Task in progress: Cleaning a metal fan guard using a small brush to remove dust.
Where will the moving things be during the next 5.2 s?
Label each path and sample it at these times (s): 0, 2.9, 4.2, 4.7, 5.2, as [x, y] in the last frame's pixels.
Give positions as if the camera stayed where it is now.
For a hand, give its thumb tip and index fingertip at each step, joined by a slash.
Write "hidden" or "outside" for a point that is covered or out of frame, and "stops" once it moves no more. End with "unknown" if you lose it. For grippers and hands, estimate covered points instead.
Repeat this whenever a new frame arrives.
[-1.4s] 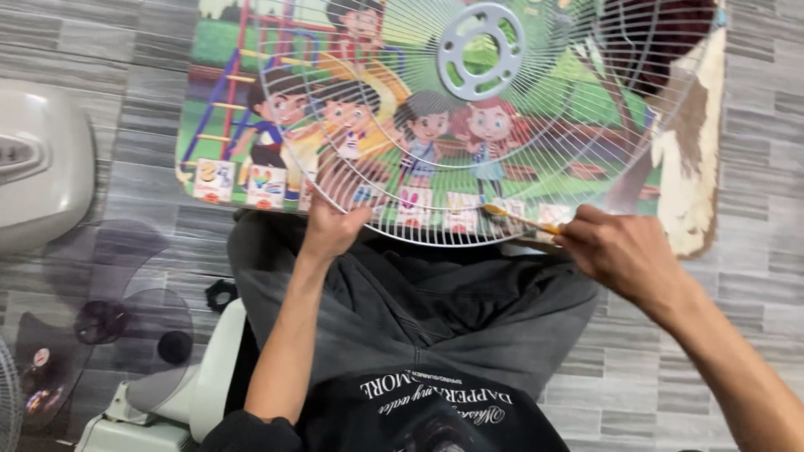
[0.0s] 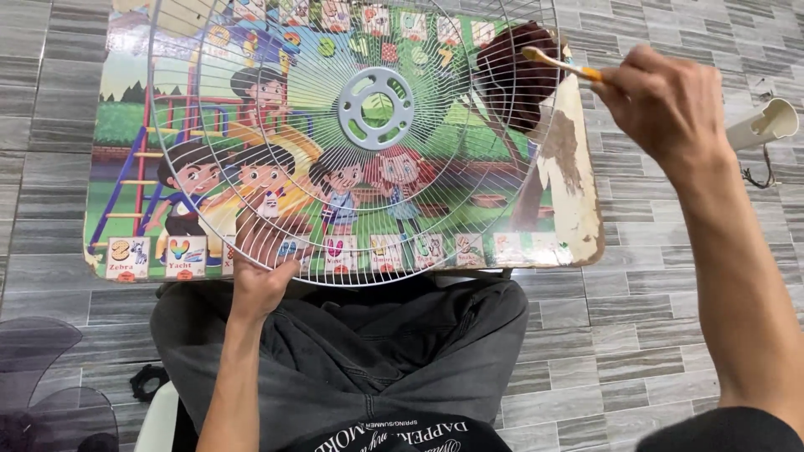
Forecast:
round metal wire fan guard: [374, 108] [397, 112] [376, 99] [377, 89] [381, 104]
orange-handled toothbrush: [575, 69] outside outside [552, 4] [555, 64]
left hand: [298, 264]/[271, 199] [287, 253]/[258, 205] [274, 245]/[242, 198] [276, 243]/[255, 204] [269, 247]/[247, 210]
right hand: [602, 69]/[615, 82] outside outside unknown

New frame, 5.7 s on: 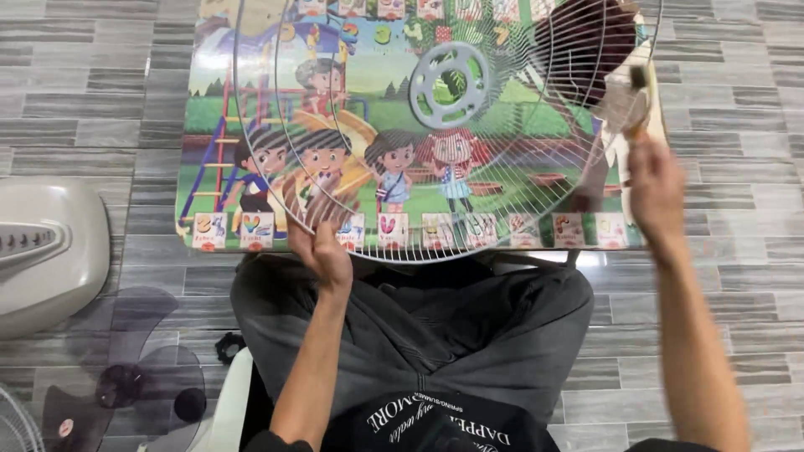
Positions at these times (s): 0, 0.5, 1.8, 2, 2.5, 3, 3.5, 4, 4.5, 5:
round metal wire fan guard: [448, 84] [478, 57] [513, 41] [512, 40] [523, 29] [516, 30] [514, 28] [497, 24] [508, 24] [526, 25]
orange-handled toothbrush: [638, 116] [594, 142] [488, 29] [495, 71] [488, 49] [477, 56] [429, 57] [464, 55] outside outside
left hand: [333, 232]/[295, 178] [306, 143]/[303, 109] outside outside outside [292, 1]/outside [292, 5]/outside [284, 5]/outside [290, 8]/outside [296, 12]/outside
right hand: [640, 139]/[624, 134] [580, 167]/[578, 159] [510, 74]/[524, 96] [502, 84]/[516, 98] [500, 65]/[512, 85] [488, 73]/[496, 90] [460, 86]/[467, 100] [460, 87]/[464, 105] [564, 33]/[544, 47] [487, 35]/[482, 45]

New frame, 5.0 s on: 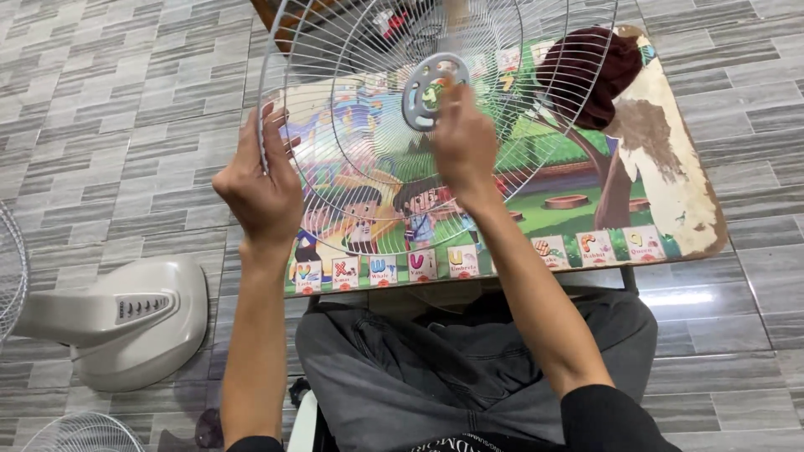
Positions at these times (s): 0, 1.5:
orange-handled toothbrush: [455, 56] [456, 83]
right hand: [434, 100]/[439, 108] [432, 125]/[428, 147]

